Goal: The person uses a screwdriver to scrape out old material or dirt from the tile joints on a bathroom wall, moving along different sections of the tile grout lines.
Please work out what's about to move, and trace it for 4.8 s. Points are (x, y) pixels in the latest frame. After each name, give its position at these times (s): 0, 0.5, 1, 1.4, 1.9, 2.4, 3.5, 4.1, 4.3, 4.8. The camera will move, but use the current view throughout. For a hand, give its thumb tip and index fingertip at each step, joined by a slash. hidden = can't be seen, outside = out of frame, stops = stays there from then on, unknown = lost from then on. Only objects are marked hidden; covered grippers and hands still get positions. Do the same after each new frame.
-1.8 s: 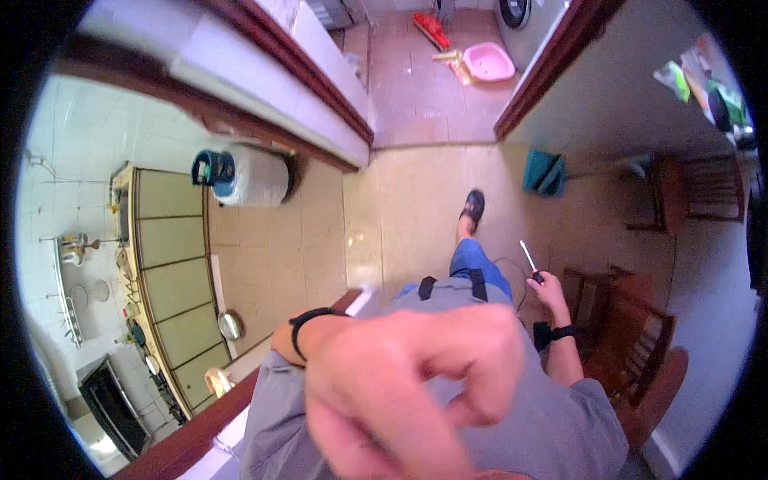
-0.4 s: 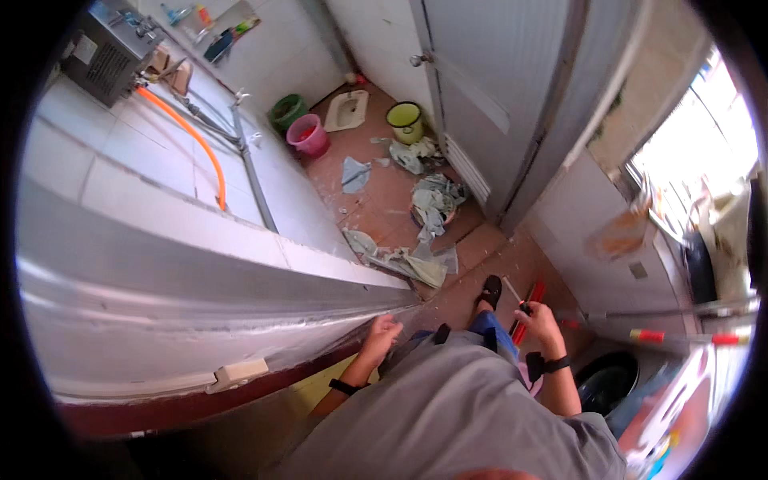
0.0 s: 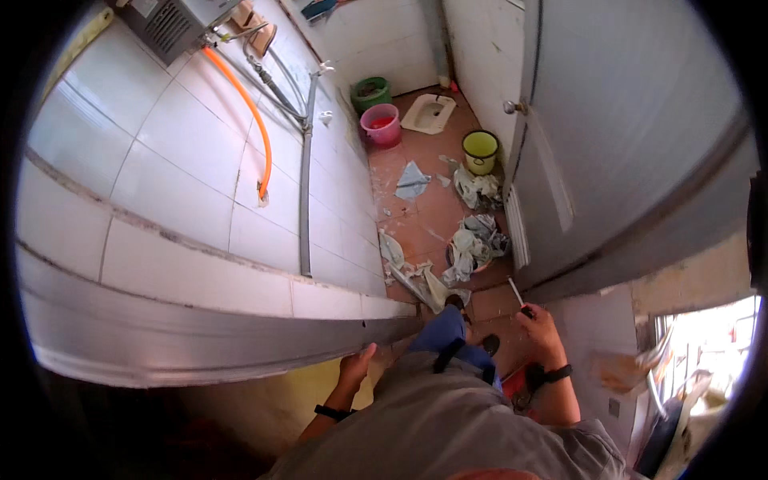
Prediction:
black and orange screwdriver: (522, 304) (452, 223) (382, 164) (354, 132) (391, 50) (387, 50) (300, 46) (297, 46) (296, 45) (300, 54)
left hand: (375, 345)/(369, 350) (376, 351)/(372, 355) (376, 334)/(376, 339) (378, 267)/(379, 276) (386, 196)/(388, 209) (375, 166)/(378, 177) (372, 118)/(371, 125) (380, 95)/(378, 101) (382, 93)/(380, 99) (390, 93)/(388, 99)
right hand: (523, 310)/(524, 305) (447, 220)/(445, 220) (379, 175)/(375, 175) (359, 132)/(354, 136) (398, 49)/(394, 50) (391, 49)/(389, 50) (307, 40)/(301, 43) (304, 41)/(302, 42) (301, 40)/(302, 40) (303, 48)/(301, 51)

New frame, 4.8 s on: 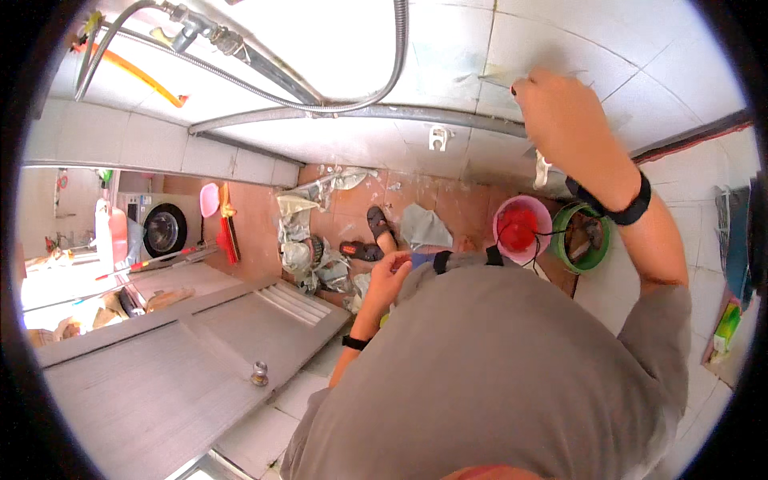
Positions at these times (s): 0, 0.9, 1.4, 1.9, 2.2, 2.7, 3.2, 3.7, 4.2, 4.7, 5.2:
black and orange screwdriver: (509, 89) (479, 150) (464, 151) (455, 146) (480, 141) (543, 141) (548, 112) (497, 83) (509, 74) (508, 89) (489, 71)
flexible metal shower hose: (386, 91) (386, 91) (386, 91) (386, 91) (386, 91) (386, 91) (386, 91) (386, 91) (390, 82) (280, 97) (218, 87)
left hand: (406, 265)/(405, 258) (406, 272)/(402, 264) (399, 287)/(396, 279) (394, 299)/(390, 292) (385, 296)/(383, 288) (398, 278)/(396, 271) (398, 278)/(395, 271) (392, 243)/(386, 229) (409, 92)/(390, 78) (268, 105)/(261, 106) (233, 91)/(229, 91)
right hand: (542, 102)/(535, 94) (488, 165)/(486, 163) (466, 165)/(460, 171) (458, 154)/(449, 157) (494, 162)/(494, 155) (554, 165)/(560, 152) (551, 136)/(553, 114) (532, 105)/(524, 85) (536, 97)/(519, 72) (534, 103)/(524, 83) (539, 103)/(529, 80)

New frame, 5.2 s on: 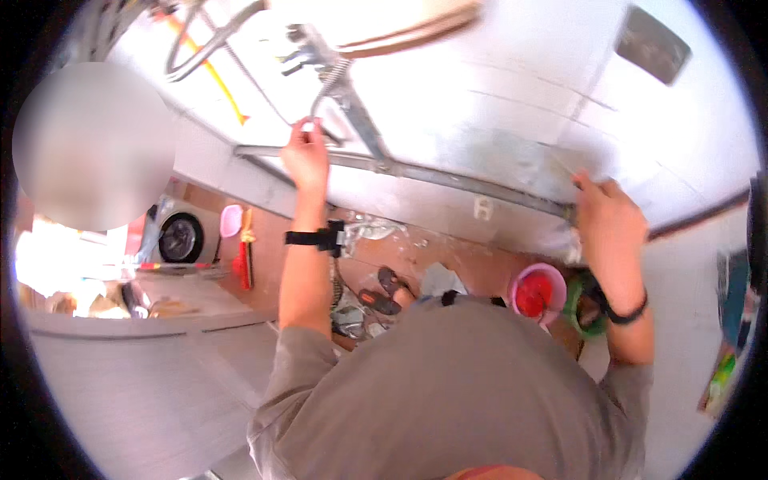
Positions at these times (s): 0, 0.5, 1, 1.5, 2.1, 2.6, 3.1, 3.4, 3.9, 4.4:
black and orange screwdriver: (571, 175) (575, 181) (577, 214) (540, 164) (466, 124) (456, 116) (439, 111) (451, 119) (457, 128) (458, 147)
flexible metal shower hose: (314, 113) (279, 47) (329, 93) (359, 143) stops
left hand: (332, 122)/(325, 121) (267, 47)/(259, 48) (330, 99)/(325, 87) (374, 247)/(373, 245) (399, 296)/(399, 294) (391, 307)/(392, 305) (391, 336)/(393, 334) (375, 327)/(377, 326) (363, 329)/(368, 329) (357, 335)/(361, 335)
right hand: (603, 209)/(599, 188) (588, 201)/(587, 183) (587, 229)/(588, 211) (562, 179)/(555, 161) (496, 117)/(497, 120) (472, 109)/(479, 106) (457, 98)/(462, 91) (463, 102)/(470, 98) (463, 118)/(467, 113) (468, 134)/(473, 130)

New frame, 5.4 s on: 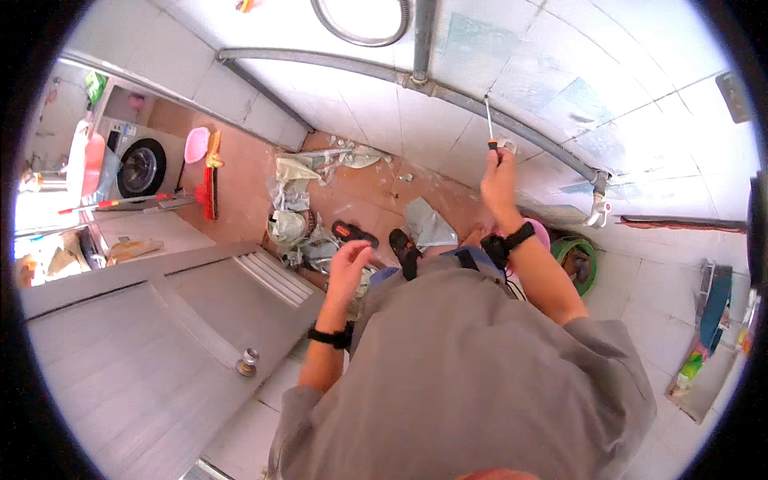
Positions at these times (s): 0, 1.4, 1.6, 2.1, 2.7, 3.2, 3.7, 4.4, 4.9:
black and orange screwdriver: (492, 139) (475, 126) (471, 92) (464, 117) (488, 115) (484, 136) (509, 126) (576, 231) (592, 259)
left hand: (374, 247)/(374, 241) (482, 122)/(477, 138) (479, 97)/(481, 114) (469, 119)/(469, 135) (494, 122)/(489, 135) (491, 144)/(484, 153) (510, 136)/(507, 136) (428, 208)/(425, 202) (364, 257)/(364, 259)
right hand: (488, 153)/(489, 150) (461, 151)/(469, 140) (465, 127)/(472, 113) (463, 145)/(465, 136) (480, 146)/(479, 140) (483, 164)/(482, 166) (512, 144)/(509, 139) (572, 241)/(575, 235) (589, 268)/(590, 263)

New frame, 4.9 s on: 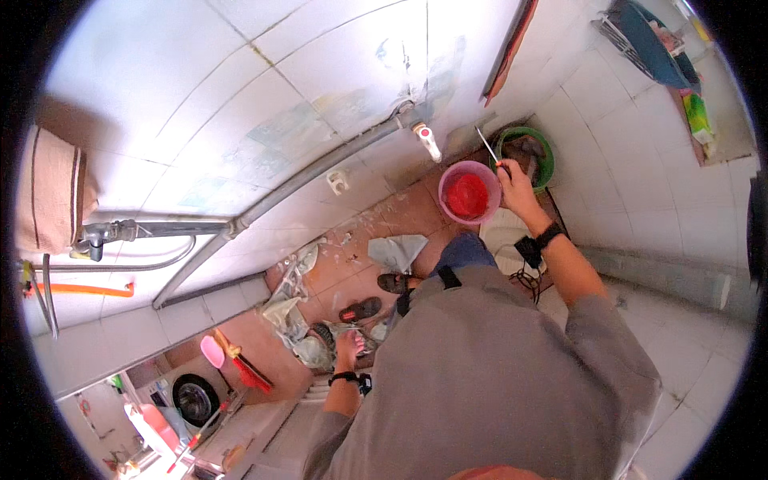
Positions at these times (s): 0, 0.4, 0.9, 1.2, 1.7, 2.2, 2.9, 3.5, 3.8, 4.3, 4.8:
black and orange screwdriver: (496, 160) (468, 128) (455, 126) (445, 135) (436, 120) (490, 72) (497, 36) (502, 36) (548, 54) (603, 153) (577, 161)
scrap of pale wall film: hidden hidden hidden hidden hidden hidden (449, 61) (449, 61) (449, 61) (457, 45) (445, 57)
left hand: (358, 330)/(360, 331) (396, 348)/(397, 348) (438, 368)/(435, 368) (442, 369)/(439, 369) (447, 363)/(444, 362) (443, 353)/(440, 353) (450, 328)/(452, 328) (431, 314)/(432, 316) (419, 163)/(416, 170) (441, 46)/(445, 57) (432, 65)/(438, 72)
right hand: (499, 170)/(499, 164) (472, 135)/(474, 135) (461, 130)/(460, 128) (452, 139)/(452, 137) (448, 131)/(443, 125) (519, 72)/(509, 57) (533, 48)/(508, 33) (530, 43)/(507, 29) (571, 82)/(562, 66) (611, 164)/(609, 150) (585, 171)/(582, 158)

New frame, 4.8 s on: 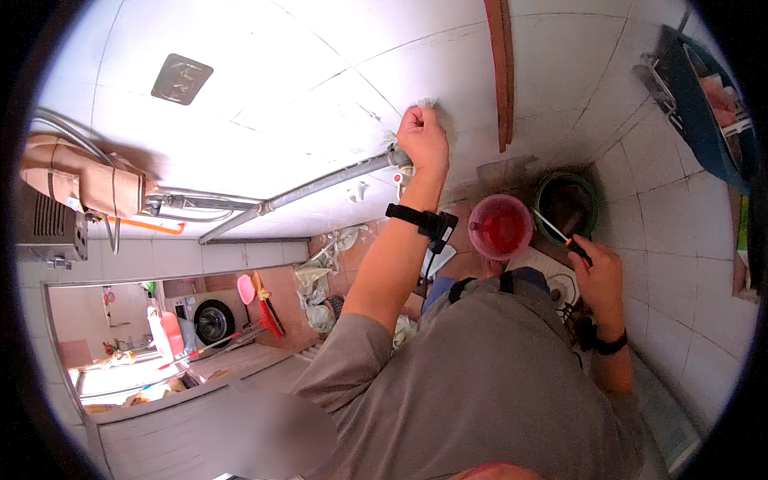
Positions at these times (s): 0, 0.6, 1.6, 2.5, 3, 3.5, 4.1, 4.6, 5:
black and orange screwdriver: (566, 240) (465, 107) (492, 252) (432, 258) (486, 176) (489, 160) (485, 158) (488, 157) (469, 158)
scrap of pale wall film: (427, 106) (460, 207) (477, 257) (357, 280) (315, 315) hidden hidden hidden hidden
left hand: (426, 108)/(431, 117) (447, 192)/(454, 195) (481, 249)/(488, 250) (344, 286)/(344, 288) (313, 314)/(319, 314) (397, 356)/(401, 357) (390, 348)/(396, 350) (401, 355)/(396, 354) (395, 351)/(397, 351)
right hand: (572, 254)/(576, 238) (435, 110)/(444, 124) (488, 247)/(491, 246) (445, 272)/(443, 261) (492, 179)/(494, 178) (490, 166)/(494, 159) (491, 166)/(495, 156) (492, 163)/(496, 154) (483, 165)/(486, 157)

